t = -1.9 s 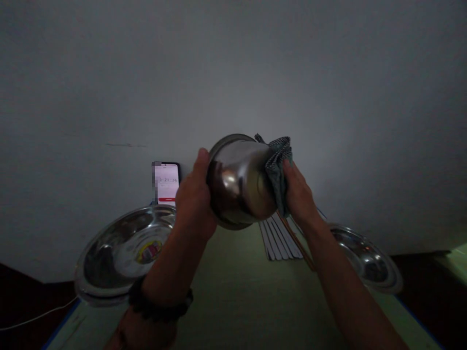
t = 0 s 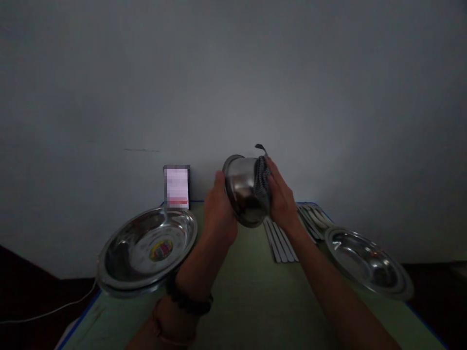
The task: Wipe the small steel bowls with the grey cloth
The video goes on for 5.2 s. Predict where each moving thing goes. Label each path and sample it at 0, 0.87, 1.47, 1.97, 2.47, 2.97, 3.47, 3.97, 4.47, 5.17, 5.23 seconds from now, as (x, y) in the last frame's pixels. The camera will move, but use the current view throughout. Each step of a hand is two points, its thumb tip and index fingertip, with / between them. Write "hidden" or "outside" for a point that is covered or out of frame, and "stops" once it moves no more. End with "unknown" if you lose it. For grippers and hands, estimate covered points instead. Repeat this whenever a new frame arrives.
grey cloth: (262, 183) (250, 184) (251, 182) (274, 178) (231, 232) (246, 248) stops
small plain steel bowl: (245, 191) (245, 191) (245, 192) (244, 187) (207, 181) (231, 187) (280, 206) (283, 213) (294, 224) (335, 249) (338, 251)
nested stack of small steel bowls: (367, 262) (367, 262) (367, 262) (367, 262) (367, 262) (367, 262) (367, 262) (379, 260) (326, 236) (335, 238) (338, 242)
right hand: (268, 182)/(263, 159) (254, 190)/(258, 158) (253, 189)/(261, 158) (281, 170)/(273, 162) (235, 237)/(231, 231) (263, 208)/(258, 201) (359, 238)/(364, 225) (384, 253)/(386, 245) (348, 221)/(346, 221) (350, 225)/(342, 225) (354, 226)/(346, 226)

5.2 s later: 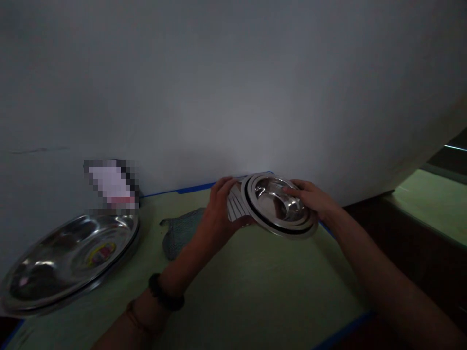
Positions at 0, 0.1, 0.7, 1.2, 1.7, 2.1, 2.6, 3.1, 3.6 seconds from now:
grey cloth: (182, 233) (182, 233) (182, 233) (182, 233) (182, 233) (170, 247) (176, 192) (192, 162) (186, 178)
small plain steel bowl: (278, 211) (282, 212) (302, 221) (306, 223) stops
nested stack of small steel bowls: (278, 202) (282, 205) (301, 213) (306, 217) stops
small steel bowl with yellow sticker: (74, 257) (74, 257) (74, 257) (74, 257) (74, 257) (88, 260) (105, 203) (138, 212) (139, 226)
left hand: (252, 219)/(241, 186) (255, 220)/(247, 186) (277, 226)/(274, 210) (229, 222)/(231, 209) unknown
right hand: (282, 188)/(279, 189) (286, 188)/(283, 190) (307, 195)/(306, 194) (259, 202)/(256, 193) (177, 244)/(175, 225) (179, 269)/(174, 233) (182, 193)/(183, 193) (205, 151)/(200, 149) (191, 161)/(193, 171)

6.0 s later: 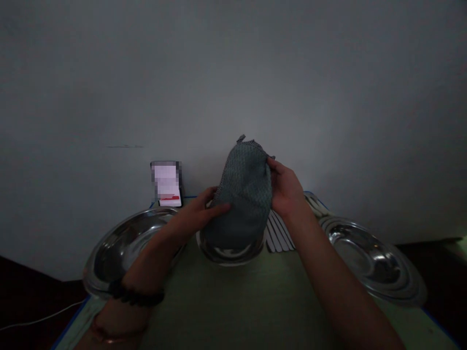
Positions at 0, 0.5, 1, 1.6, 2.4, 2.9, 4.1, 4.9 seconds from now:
grey cloth: (242, 194) (243, 201) (221, 212) (254, 182) (250, 223) (246, 199) (248, 172) (247, 179)
small steel bowl with yellow sticker: (231, 240) (231, 240) (231, 240) (231, 240) (234, 240) (230, 236) (235, 209) (241, 210)
left hand: (232, 203)/(230, 189) (230, 209)/(233, 194) (208, 193)/(219, 191) (224, 210)/(222, 205) (214, 224)/(220, 217) (219, 198)/(214, 211) (216, 178)/(207, 185) (224, 197)/(222, 200)
right hand: (262, 160)/(254, 157) (264, 156)/(256, 158) (245, 190)/(230, 209) (259, 180)/(260, 176) (251, 221)/(249, 214) (243, 199)/(239, 189) (246, 175)/(250, 175) (249, 182)/(250, 179)

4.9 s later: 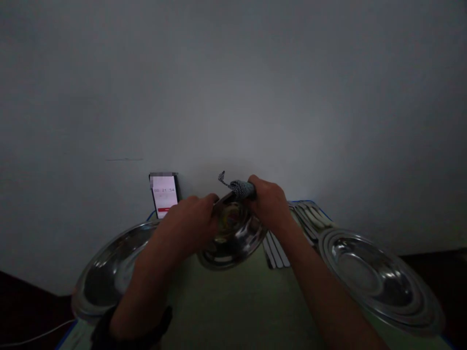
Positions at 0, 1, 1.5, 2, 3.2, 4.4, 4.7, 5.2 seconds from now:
grey cloth: (243, 191) (260, 185) (269, 177) (252, 190) (248, 195) (259, 181) (256, 167) (271, 174)
small steel bowl with yellow sticker: (231, 229) (227, 206) (227, 207) (217, 198) (226, 184) (229, 190) (229, 217) (212, 211)
left hand: (219, 211)/(218, 213) (213, 196)/(212, 178) (226, 187)/(231, 168) (208, 182)/(206, 168) (218, 180)/(203, 149) (215, 180)/(214, 157) (214, 189)/(231, 191) (214, 183)/(217, 179)
right hand: (245, 194)/(246, 191) (256, 187)/(254, 183) (258, 178)/(262, 178) (244, 191)/(244, 189) (241, 189)/(243, 185) (250, 185)/(257, 180) (251, 178)/(264, 166) (278, 165)/(263, 169)

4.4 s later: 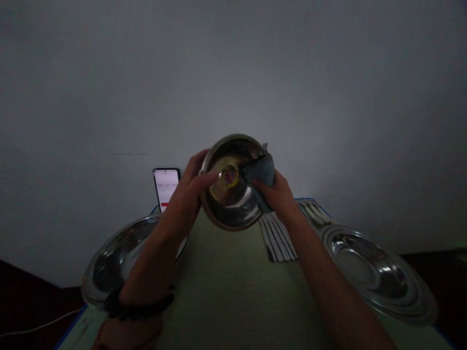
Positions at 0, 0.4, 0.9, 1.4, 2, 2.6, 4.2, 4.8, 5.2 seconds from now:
grey cloth: (260, 177) (258, 163) (273, 170) (263, 171) (232, 184) (241, 184) (217, 216) (220, 198) (237, 185)
small steel bowl with yellow sticker: (234, 182) (236, 208) (223, 201) (226, 191) (230, 196) (229, 196) (220, 188) (216, 178) (220, 166)
left hand: (219, 173)/(219, 151) (218, 182)/(233, 186) (217, 177)/(220, 174) (207, 166)/(217, 169) (215, 167)/(223, 176) (212, 171)/(218, 177) (200, 161)/(210, 163) (184, 156)/(203, 157) (202, 162)/(191, 147)
right hand: (252, 181)/(259, 176) (253, 173)/(266, 161) (280, 161)/(265, 165) (276, 171)/(263, 151) (241, 184)/(241, 174) (251, 182)/(250, 180) (218, 215)/(216, 233) (209, 229)/(200, 202) (224, 191)/(216, 200)

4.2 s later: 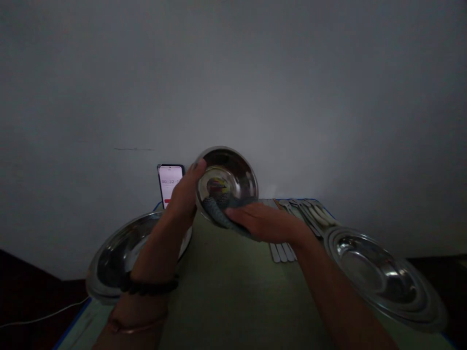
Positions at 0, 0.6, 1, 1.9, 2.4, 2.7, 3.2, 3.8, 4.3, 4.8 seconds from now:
grey cloth: (223, 214) (227, 196) (243, 184) (261, 174) (269, 169) (254, 180) (251, 191) (251, 188) (253, 185) (263, 177)
small steel bowl with yellow sticker: (226, 186) (222, 175) (227, 164) (252, 175) (238, 195) (243, 169) (236, 225) (229, 172) (237, 218) (236, 183)
left hand: (207, 158)/(216, 161) (191, 152)/(210, 154) (210, 159)/(199, 143) (246, 184)/(236, 154) (231, 181)/(227, 150) (256, 197)/(231, 138) (234, 204)/(245, 173) (231, 175)/(203, 139) (233, 188)/(240, 167) (217, 171)/(214, 145)
right hand: (224, 214)/(221, 232) (215, 227)/(206, 200) (230, 189)/(221, 198) unknown

